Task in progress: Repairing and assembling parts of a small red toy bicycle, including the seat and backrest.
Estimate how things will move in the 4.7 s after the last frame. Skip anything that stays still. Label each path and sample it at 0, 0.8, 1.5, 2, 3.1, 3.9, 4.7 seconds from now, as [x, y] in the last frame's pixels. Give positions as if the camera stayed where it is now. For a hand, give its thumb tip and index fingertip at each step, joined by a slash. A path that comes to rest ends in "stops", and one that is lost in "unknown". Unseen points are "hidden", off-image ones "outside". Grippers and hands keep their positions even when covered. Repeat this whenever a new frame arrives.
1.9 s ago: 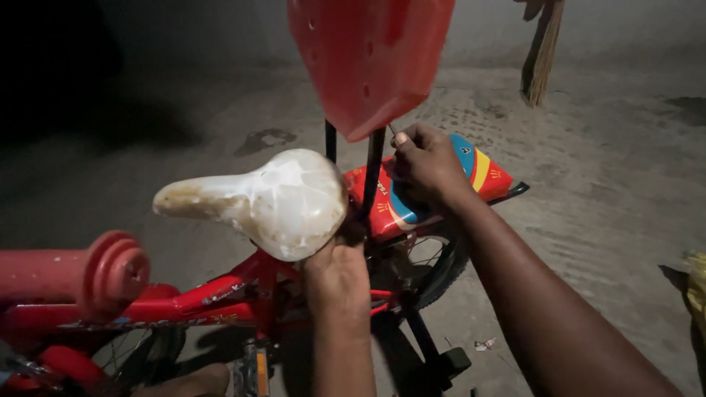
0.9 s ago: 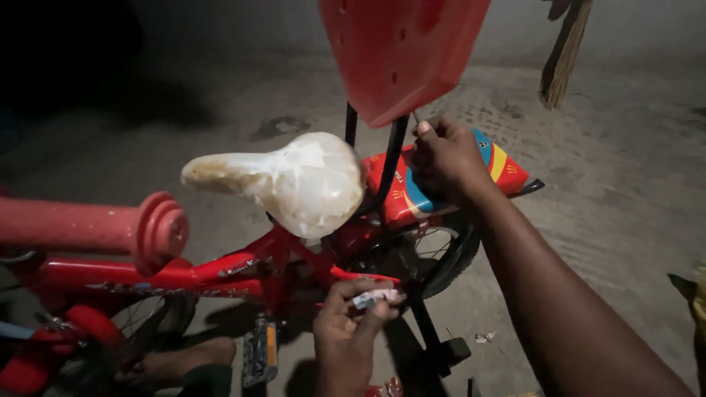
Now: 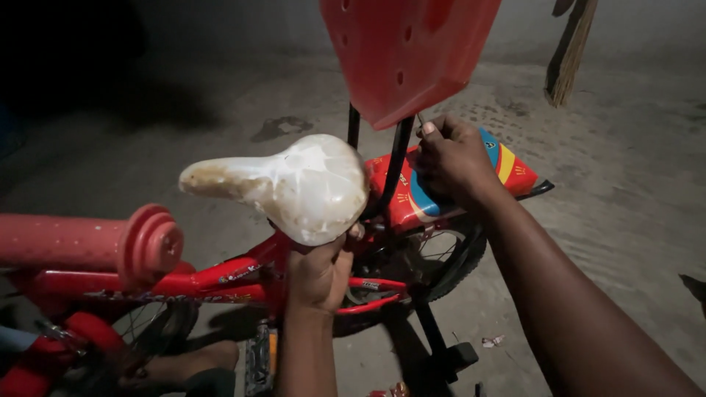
small metal wrench: [421, 121] [437, 120] [362, 249] [369, 247] hidden [359, 245] hidden
small red bicycle with white seat and backrest: [289, 259] [295, 265] [308, 275] [313, 273] [320, 266] stops
left hand: [343, 228]/[336, 202] [361, 219]/[308, 190] [342, 222]/[320, 199] [347, 226]/[324, 203] [352, 225]/[330, 201] [343, 224]/[320, 200] [344, 224]/[328, 204]
right hand: [425, 124]/[421, 136] [441, 132]/[438, 143] [373, 252]/[361, 264] [376, 243]/[364, 241] [368, 235]/[352, 235] [365, 237]/[354, 245] [365, 230]/[356, 223]

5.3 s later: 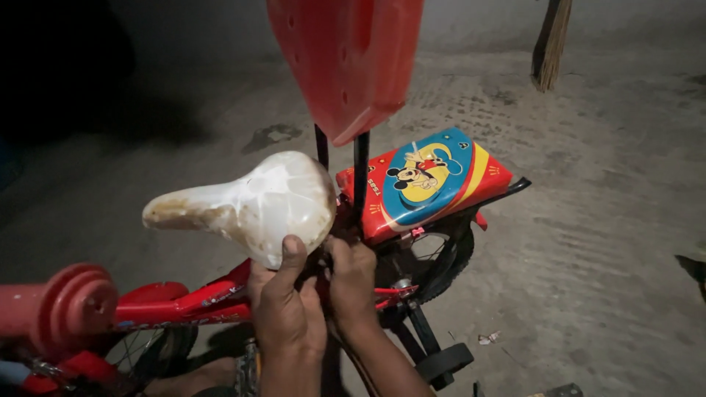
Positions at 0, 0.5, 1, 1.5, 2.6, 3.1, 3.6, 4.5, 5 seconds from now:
small metal wrench: hidden hidden [328, 260] [331, 250] [324, 248] [340, 256] [355, 264] hidden hidden
small red bicycle with white seat and backrest: [263, 283] [261, 287] [261, 287] [260, 288] [261, 281] [260, 278] [257, 278] [259, 276] [251, 272]
left hand: [293, 237]/[284, 219] [286, 241]/[271, 220] [288, 240]/[276, 215] [290, 240]/[276, 215] [288, 238]/[279, 219] [291, 236]/[281, 217] [285, 237]/[276, 216] [290, 231]/[282, 215] [280, 231]/[270, 211]
right hand: [329, 237]/[316, 253] [325, 239]/[314, 244] [342, 263]/[330, 275] [343, 255]/[335, 275] [348, 268]/[338, 289] [361, 266]/[343, 287] [353, 275]/[338, 291] [362, 268]/[342, 281] [348, 218]/[331, 230]

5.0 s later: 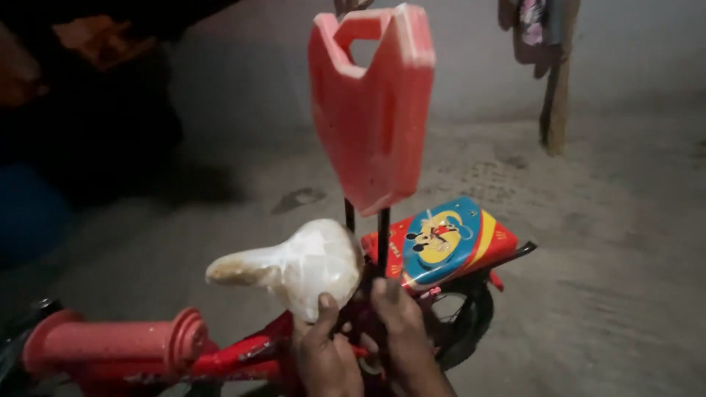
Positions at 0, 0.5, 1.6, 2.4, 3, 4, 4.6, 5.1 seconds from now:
small red bicycle with white seat and backrest: [300, 340] [299, 347] [302, 355] [304, 344] [302, 345] [296, 345] [291, 345] [287, 355]
left hand: [327, 300]/[315, 279] [324, 298]/[326, 282] [315, 301]/[319, 276] [322, 300]/[323, 280] [317, 300]/[322, 280] [320, 303]/[325, 281] [315, 301]/[328, 286] [310, 325]/[308, 295]
right hand: [387, 286]/[371, 297] [364, 288]/[350, 296] [368, 326]/[355, 338] [362, 318]/[349, 332] [355, 316]/[343, 331] [360, 314]/[340, 312] [355, 319]/[343, 324] [344, 329]/[330, 316]

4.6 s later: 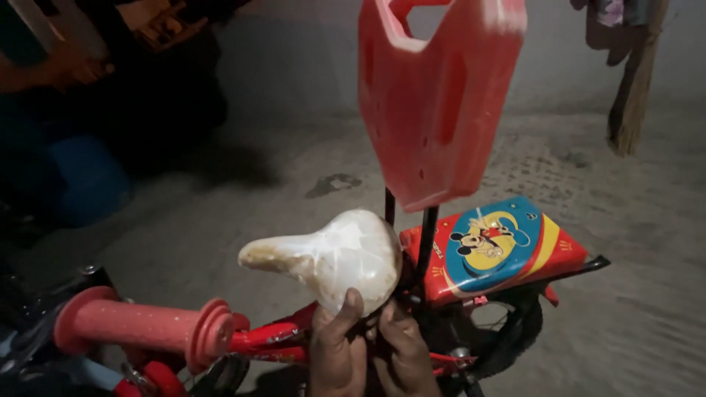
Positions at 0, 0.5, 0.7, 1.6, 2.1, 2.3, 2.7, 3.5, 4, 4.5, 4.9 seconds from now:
small metal wrench: hidden hidden hidden hidden [370, 320] [370, 323] [371, 327] [393, 344] hidden hidden hidden
small red bicycle with white seat and backrest: [320, 332] [314, 339] [309, 331] [315, 327] [316, 335] [320, 342] [333, 351] [342, 367] [344, 367] [345, 371] [346, 373]
left hand: [349, 290]/[362, 274] [340, 312]/[340, 280] [334, 305]/[336, 269] [349, 302]/[344, 267] [344, 304]/[345, 281] [337, 327]/[309, 314] [366, 309]/[327, 234] [378, 363]/[338, 244] [383, 344]/[341, 245] [383, 350]/[340, 244] [384, 349]/[347, 245]
right hand: [387, 311]/[374, 315] [374, 319]/[360, 304] [375, 323]/[360, 311] [384, 314]/[374, 302] [377, 327]/[364, 327] [373, 328]/[357, 325] [374, 333]/[358, 338] [405, 351]/[389, 351] [395, 340]/[385, 363] [395, 341]/[371, 329] [389, 343]/[369, 340]

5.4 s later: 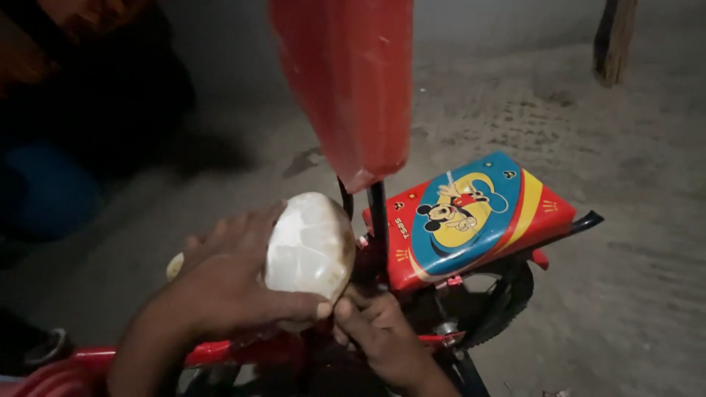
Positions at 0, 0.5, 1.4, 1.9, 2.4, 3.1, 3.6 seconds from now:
small metal wrench: hidden [354, 297] [352, 294] hidden hidden hidden [382, 284]
left hand: [316, 321]/[277, 206] [307, 341]/[279, 207] [313, 343]/[283, 209] [311, 341]/[279, 204] [310, 340]/[279, 206] [311, 335]/[279, 202] [316, 334]/[283, 201]
right hand: [339, 303]/[327, 324] [366, 295]/[352, 301] [321, 301]/[312, 274] [338, 302]/[329, 269] [336, 304]/[324, 259] [332, 292]/[330, 252] [327, 284]/[329, 257]

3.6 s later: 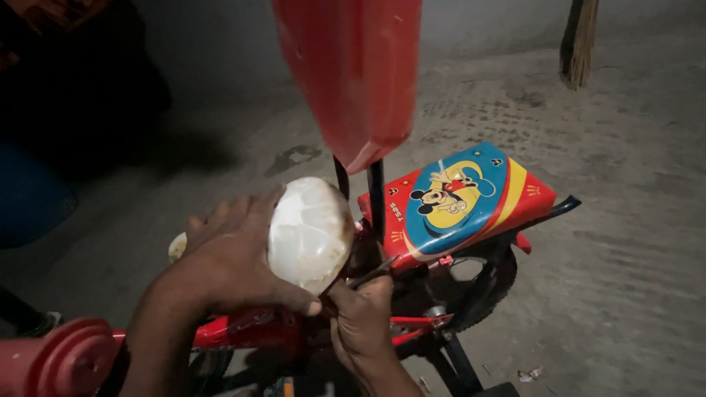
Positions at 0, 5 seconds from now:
small red bicycle with white seat and backrest: [284, 325] [279, 274]
left hand: [309, 321]/[274, 194] [192, 198]/[204, 197]

